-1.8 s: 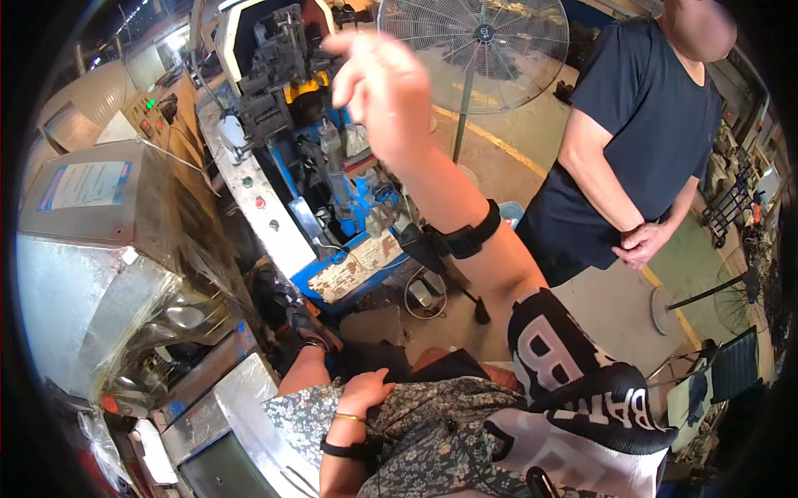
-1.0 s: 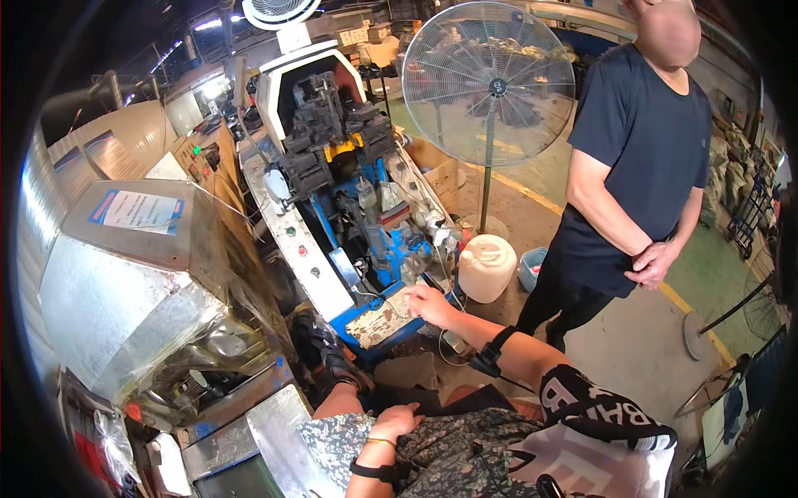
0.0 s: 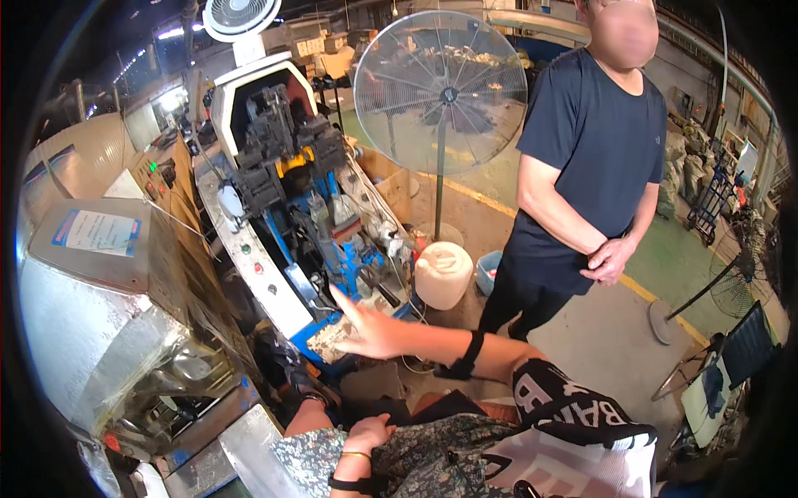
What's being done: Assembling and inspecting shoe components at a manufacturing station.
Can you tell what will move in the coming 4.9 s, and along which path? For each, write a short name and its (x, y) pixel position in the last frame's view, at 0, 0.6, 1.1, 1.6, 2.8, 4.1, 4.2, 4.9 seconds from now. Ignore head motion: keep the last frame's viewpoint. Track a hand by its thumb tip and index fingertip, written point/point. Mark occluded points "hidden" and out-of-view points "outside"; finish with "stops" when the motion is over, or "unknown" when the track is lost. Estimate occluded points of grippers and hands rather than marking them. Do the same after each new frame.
right hand: (340, 344)/(335, 288) (347, 448)/(317, 420) (344, 446)/(331, 439) (348, 445)/(337, 439) (367, 310)/(384, 282) (337, 268)/(346, 215) (345, 246)/(354, 201) (372, 306)/(377, 280)

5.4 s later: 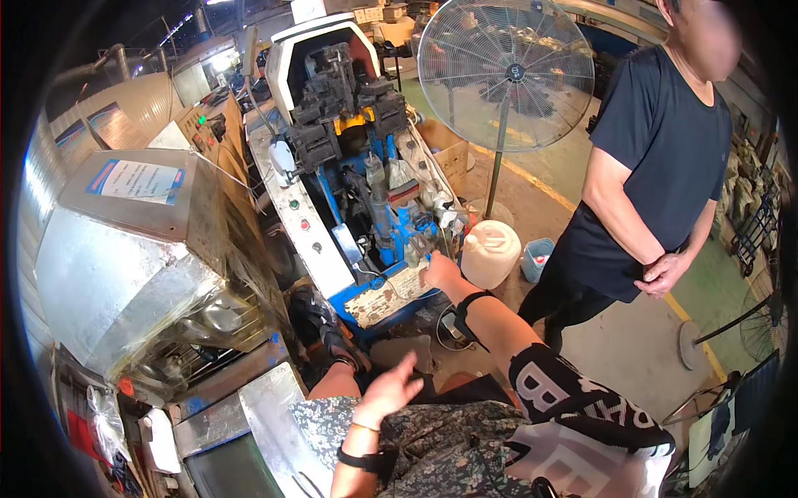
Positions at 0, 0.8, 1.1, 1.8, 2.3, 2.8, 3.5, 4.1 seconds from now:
left hand: (418, 382)/(407, 354) (329, 345)/(268, 317) (336, 345)/(273, 317) (320, 303)/(312, 265) (347, 389)/(343, 375) (348, 389)/(346, 376) (313, 391)/(309, 378) outside
right hand: (424, 272)/(436, 259) (428, 270)/(438, 261) (428, 271)/(437, 262) (431, 270)/(438, 260) (423, 278)/(439, 259) (423, 280)/(434, 250) (421, 272)/(425, 272) (433, 275)/(435, 261)

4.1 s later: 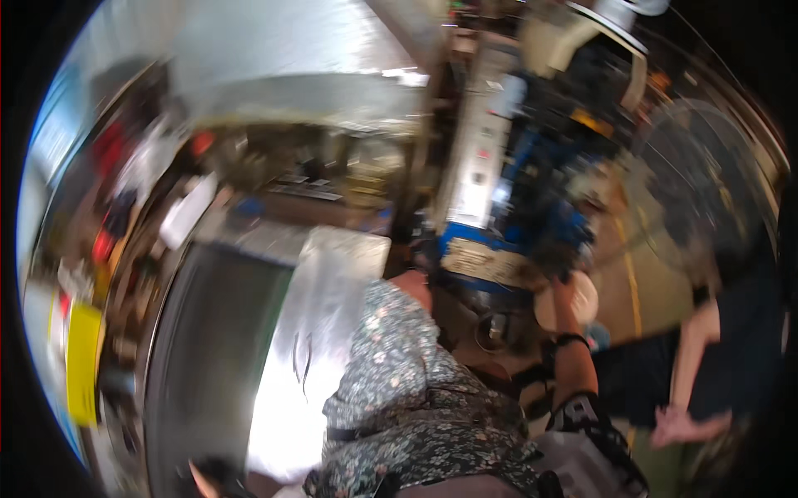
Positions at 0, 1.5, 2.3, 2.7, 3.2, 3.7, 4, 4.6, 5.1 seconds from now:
black shoe on a last with white insole: (217, 477) (459, 418) (419, 375) (419, 364) (412, 372) (402, 373) (401, 367) (410, 379) (408, 372)
left hand: (177, 428)/(190, 429) (382, 285)/(399, 297) (418, 335)/(408, 302) (423, 320)/(411, 288) (414, 315)/(413, 284) (384, 374)/(360, 331) (355, 352)/(369, 338) (411, 333)/(413, 305) (416, 345)/(406, 295)
right hand: (551, 277)/(560, 268) (398, 370)/(389, 333) (430, 355)/(418, 345) (428, 350)/(440, 330) (423, 372)/(436, 331) (401, 378)/(424, 334) (407, 382)/(434, 333) (415, 327)/(397, 317) (419, 328)/(406, 305)

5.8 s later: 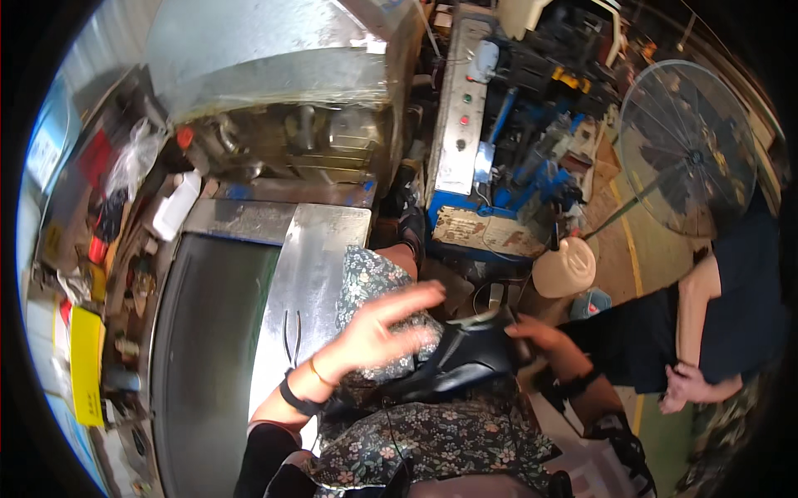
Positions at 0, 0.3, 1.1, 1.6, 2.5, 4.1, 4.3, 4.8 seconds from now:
black shoe on a last with white insole: (459, 359) (402, 317) (320, 168) stops
black shoe on a last with white insole: hidden hidden hidden hidden (224, 473) (213, 466) (221, 463) (267, 445)
left hand: (425, 331)/(428, 290) (334, 285)/(322, 270) (344, 287)/(332, 270) (333, 284)/(326, 264) (333, 286)/(325, 265) (205, 345)/(187, 369) (221, 320)/(204, 338) (212, 416)/(218, 410)
right hand: (509, 331)/(486, 325) (485, 301)/(461, 298) (364, 283)/(355, 260) (402, 372)/(386, 333) (402, 375)/(386, 337) (401, 376)/(385, 339) (398, 372)/(385, 333) (386, 320)/(380, 303)

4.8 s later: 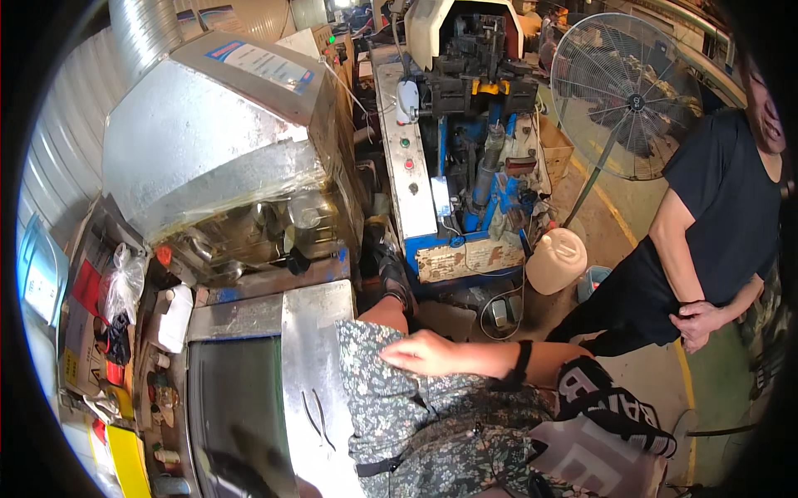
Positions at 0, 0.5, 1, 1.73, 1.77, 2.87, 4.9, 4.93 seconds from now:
black shoe on a last with white insole: outside (404, 407) (432, 368) (382, 382) (379, 379) (373, 389) (389, 404) (390, 404)
left hand: (262, 497)/(266, 492) (318, 415)/(326, 390) (386, 366)/(349, 336) (377, 357)/(347, 330) (377, 352)/(349, 325) (347, 369)/(327, 363) (377, 390)/(333, 333) (352, 388)/(331, 337)
right hand: (391, 373)/(381, 360) (434, 411)/(400, 342) (382, 370)/(370, 334) (413, 354)/(396, 370) (411, 355)/(396, 367) (383, 387)/(392, 342) (376, 381)/(352, 338) (368, 388)/(343, 344)

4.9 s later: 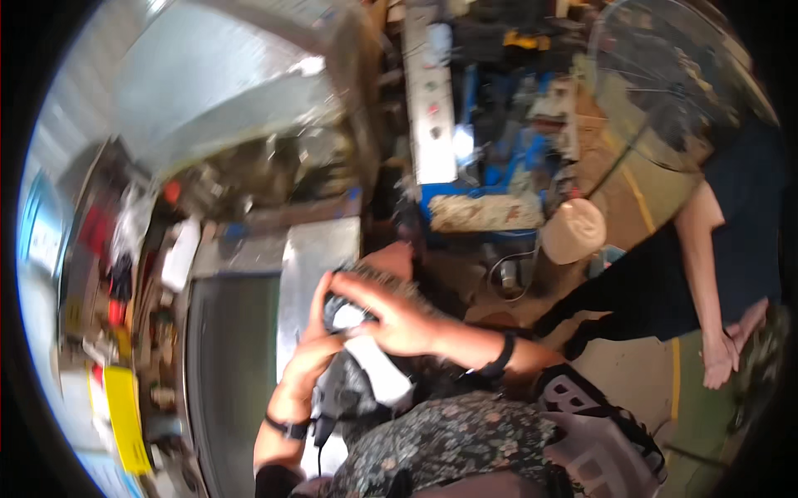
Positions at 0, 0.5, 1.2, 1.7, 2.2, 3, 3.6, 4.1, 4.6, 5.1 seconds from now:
black shoe on a last with white insole: (370, 355) (299, 394) (290, 199) (294, 197) (297, 175) stops
left hand: (339, 333)/(326, 277) (238, 375)/(232, 352) (274, 213)/(259, 195) (297, 229)/(272, 208) (361, 223)/(363, 214) (492, 323)/(500, 310) (481, 330)/(492, 312) stops
right hand: (357, 334)/(335, 285) (376, 309)/(365, 303) (503, 289)/(497, 285) (506, 239)/(501, 235) (538, 211)/(552, 202) (531, 199)/(539, 204) stops

